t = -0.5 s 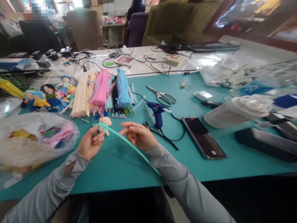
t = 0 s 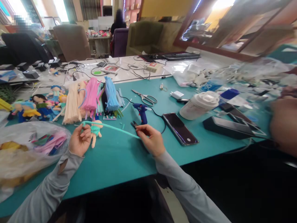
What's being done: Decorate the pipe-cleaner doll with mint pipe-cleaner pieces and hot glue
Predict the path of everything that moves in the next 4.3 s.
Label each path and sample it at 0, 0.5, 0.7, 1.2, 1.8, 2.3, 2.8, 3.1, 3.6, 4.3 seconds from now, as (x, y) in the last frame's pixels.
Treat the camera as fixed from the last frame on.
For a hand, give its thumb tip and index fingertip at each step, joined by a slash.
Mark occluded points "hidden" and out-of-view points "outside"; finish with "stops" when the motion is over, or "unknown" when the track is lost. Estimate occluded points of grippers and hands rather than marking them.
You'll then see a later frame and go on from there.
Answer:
long mint pipe cleaner: (113, 128) (114, 135) (113, 135) (115, 138) (120, 130) (124, 127) (126, 138) (127, 140) (128, 140) (132, 141)
red and black wire cutters: (136, 128) (136, 128) (136, 128) (137, 137) (145, 141) (151, 156) (112, 148) stops
left hand: (82, 126)/(81, 126) (84, 127)/(82, 127) (83, 127)/(82, 127) (85, 127)/(83, 128) (81, 126)/(80, 126) (90, 127)/(87, 129) (99, 134)/(96, 138) (101, 135)/(98, 141) (103, 137)/(101, 143) (103, 138)/(101, 141)
right hand: (137, 131)/(135, 128) (139, 143)/(141, 133) (139, 143)/(140, 136) (135, 147)/(137, 134) (149, 148)/(143, 136) (154, 145)/(136, 145) (111, 149)/(110, 155) (111, 147)/(111, 153) (110, 146)/(114, 155) (111, 147)/(110, 152)

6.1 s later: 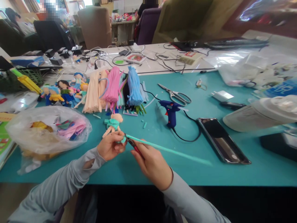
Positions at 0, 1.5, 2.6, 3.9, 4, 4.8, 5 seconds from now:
long mint pipe cleaner: (165, 149) (156, 143) (152, 137) (151, 136) (151, 136) (156, 140) (162, 149)
red and black wire cutters: (135, 147) (135, 146) (135, 146) (134, 146) (134, 146) (136, 148) (139, 155)
right hand: (133, 148)/(126, 141) (131, 147)/(125, 140) (132, 146)/(127, 137) (131, 146)/(128, 136) (131, 146)/(128, 136) (133, 148)/(128, 152) (134, 148)/(130, 158)

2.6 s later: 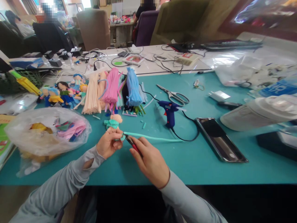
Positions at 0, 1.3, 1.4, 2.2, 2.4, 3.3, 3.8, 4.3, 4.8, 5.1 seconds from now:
long mint pipe cleaner: (151, 138) (150, 136) (150, 136) (155, 140) (161, 149) (157, 134) stops
red and black wire cutters: (134, 146) (134, 146) (134, 146) (135, 148) (138, 155) (138, 139) (141, 148) (141, 143) stops
small mint pipe-cleaner coil: hidden hidden hidden hidden hidden (124, 137) (119, 133) (130, 145) (149, 163) (153, 175)
left hand: (123, 136)/(118, 136) (122, 136)/(118, 136) (122, 136)/(117, 136) (125, 136)/(121, 140) (124, 137)/(121, 141) (123, 136)/(119, 139) (119, 132)/(115, 134) (132, 143)/(125, 144) (152, 161)/(143, 163) (154, 172)/(147, 175)
right hand: (131, 146)/(127, 138) (131, 147)/(128, 136) (131, 147)/(128, 136) (133, 149)/(128, 152) (134, 148)/(130, 158) (133, 135)/(132, 143) (142, 149)/(137, 146) (141, 148)/(137, 139) (149, 167)/(149, 168) (159, 174)/(156, 178)

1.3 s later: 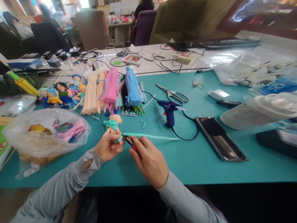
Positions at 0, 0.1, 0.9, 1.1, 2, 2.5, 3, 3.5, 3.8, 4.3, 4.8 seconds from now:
long mint pipe cleaner: (149, 136) (149, 136) (155, 140) (161, 149) (156, 134) stops
red and black wire cutters: (133, 146) (133, 146) (135, 149) (138, 155) (138, 139) (141, 148) (140, 143) stops
small mint pipe-cleaner coil: hidden hidden hidden hidden (123, 138) (118, 133) (130, 145) (149, 163) (153, 175) (151, 185) (154, 193)
left hand: (121, 136)/(117, 136) (121, 136)/(117, 136) (124, 137)/(120, 140) (124, 137)/(120, 142) (122, 137)/(119, 140) (118, 132)/(115, 134) (132, 144)/(124, 144) (152, 161)/(142, 163) (154, 172)/(147, 176) (150, 181)/(143, 181) (153, 189)/(147, 190)
right hand: (130, 147)/(127, 137) (130, 147)/(127, 137) (132, 149)/(127, 153) (134, 148)/(130, 159) (132, 135)/(132, 143) (141, 149)/(136, 146) (140, 148)/(137, 139) (149, 167)/(149, 169) (159, 175)/(156, 178) (155, 188)/(154, 185) (156, 193)/(160, 196)

